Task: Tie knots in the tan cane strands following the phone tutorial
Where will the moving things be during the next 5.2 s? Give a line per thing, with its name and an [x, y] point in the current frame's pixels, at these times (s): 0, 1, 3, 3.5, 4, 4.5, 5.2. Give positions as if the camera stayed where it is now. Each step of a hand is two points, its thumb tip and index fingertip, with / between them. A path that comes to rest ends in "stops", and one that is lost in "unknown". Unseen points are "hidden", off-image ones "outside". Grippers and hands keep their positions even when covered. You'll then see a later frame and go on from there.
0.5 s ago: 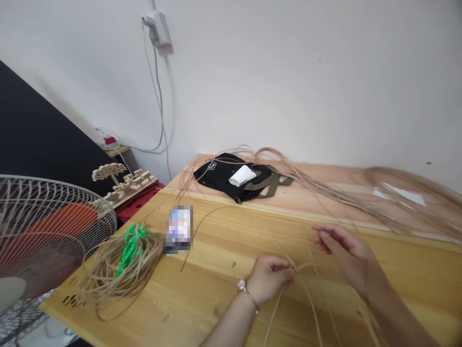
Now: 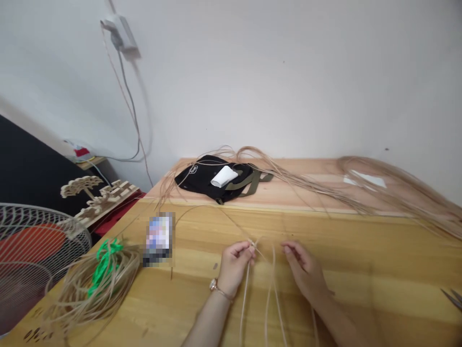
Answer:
knotted tan cane strands: [256, 248] [262, 252] [259, 265] [290, 283] [310, 305] stops
left hand: [256, 246]/[256, 253] [264, 253]/[265, 260] [263, 254]/[262, 264] [293, 286]/[289, 297] [314, 309]/[309, 324] [320, 317]/[312, 329] [319, 317]/[312, 324]
right hand: [287, 247]/[281, 246] [275, 256]/[270, 258] [217, 216]/[206, 206] [298, 269]/[285, 260] [321, 306]/[300, 291] [315, 302]/[300, 296] [311, 300]/[300, 296]

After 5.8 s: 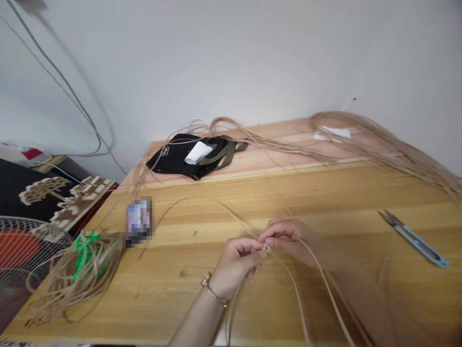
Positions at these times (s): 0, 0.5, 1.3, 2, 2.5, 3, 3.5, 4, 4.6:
knotted tan cane strands: [266, 247] [265, 246] [263, 243] [266, 239] [262, 236] [262, 241] [263, 241] [266, 244] [268, 244]
left hand: [271, 252]/[268, 253] [267, 255]/[267, 248] [262, 252]/[263, 244] [263, 239]/[266, 243] [260, 236]/[265, 237] [258, 235]/[262, 239] [253, 231]/[256, 236] [263, 242]/[263, 247] [267, 246]/[268, 250]
right hand: [265, 240]/[259, 244] [267, 237]/[259, 243] [265, 234]/[259, 241] [265, 231]/[259, 228] [263, 224]/[260, 223] [265, 226]/[263, 227] [267, 225]/[267, 226] [268, 243]/[269, 246] [270, 236]/[274, 242]

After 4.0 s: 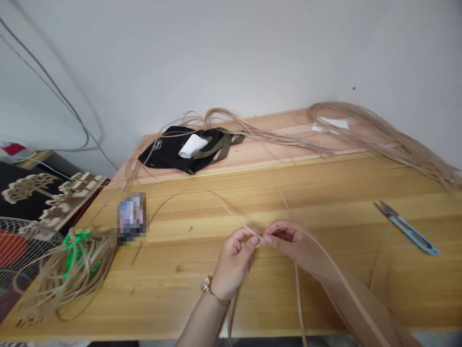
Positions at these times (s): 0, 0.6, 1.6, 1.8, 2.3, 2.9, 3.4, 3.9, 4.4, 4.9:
knotted tan cane strands: [262, 238] [264, 238] [259, 237] [258, 237] [259, 241] [266, 242] [267, 244] stops
left hand: [259, 236]/[260, 241] [264, 240]/[265, 244] [256, 232]/[259, 240] [253, 230]/[257, 237] [254, 231]/[256, 241] [264, 237]/[263, 247] [261, 237]/[263, 247] [260, 237]/[260, 247] [264, 238]/[262, 249] [267, 245]/[267, 249]
right hand: [264, 237]/[265, 240] [267, 230]/[271, 236] [263, 240]/[266, 247] [264, 241]/[266, 250] [265, 245]/[268, 254] [270, 240]/[270, 251] [273, 240]/[271, 245] [271, 242]/[269, 249] [272, 249]/[271, 257] [271, 249]/[272, 260]

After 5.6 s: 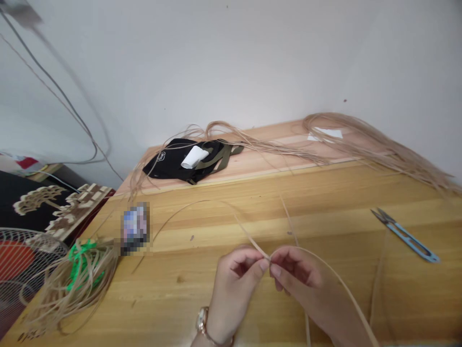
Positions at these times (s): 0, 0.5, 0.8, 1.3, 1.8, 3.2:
knotted tan cane strands: [270, 260] [292, 232] [295, 158] [254, 61] [231, 128] [229, 190]
left hand: [269, 261]/[269, 263] [270, 284]/[269, 271] [252, 273]/[254, 272] [210, 239]/[214, 236] unknown
right hand: [271, 265]/[270, 268] [291, 235]/[286, 241] [303, 149]/[302, 163] [255, 15]/[254, 50] [233, 132]/[234, 147] [252, 206]/[255, 210]

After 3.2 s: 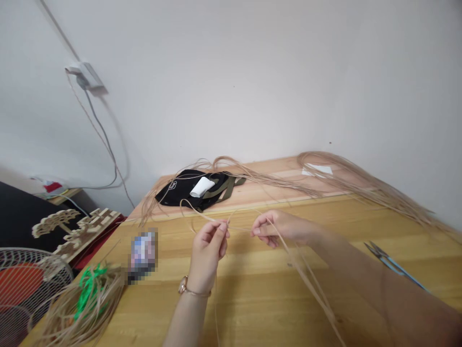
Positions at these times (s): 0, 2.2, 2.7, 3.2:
knotted tan cane strands: [235, 220] [245, 224] [236, 242] [243, 234]
right hand: [253, 234]/[256, 238] [272, 87]/[271, 102] [241, 187]/[235, 182] [255, 278]/[249, 279]

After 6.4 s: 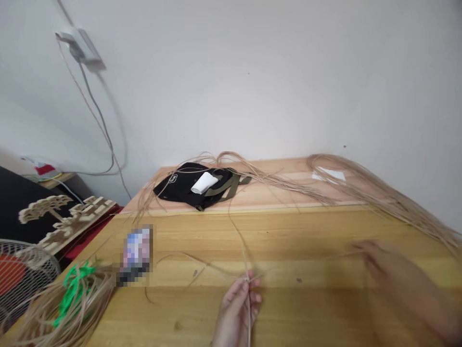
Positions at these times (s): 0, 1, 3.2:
knotted tan cane strands: [248, 279] [254, 280] [257, 301]
left hand: [249, 283]/[250, 273] [250, 282]/[247, 283] [255, 307]/[265, 312]

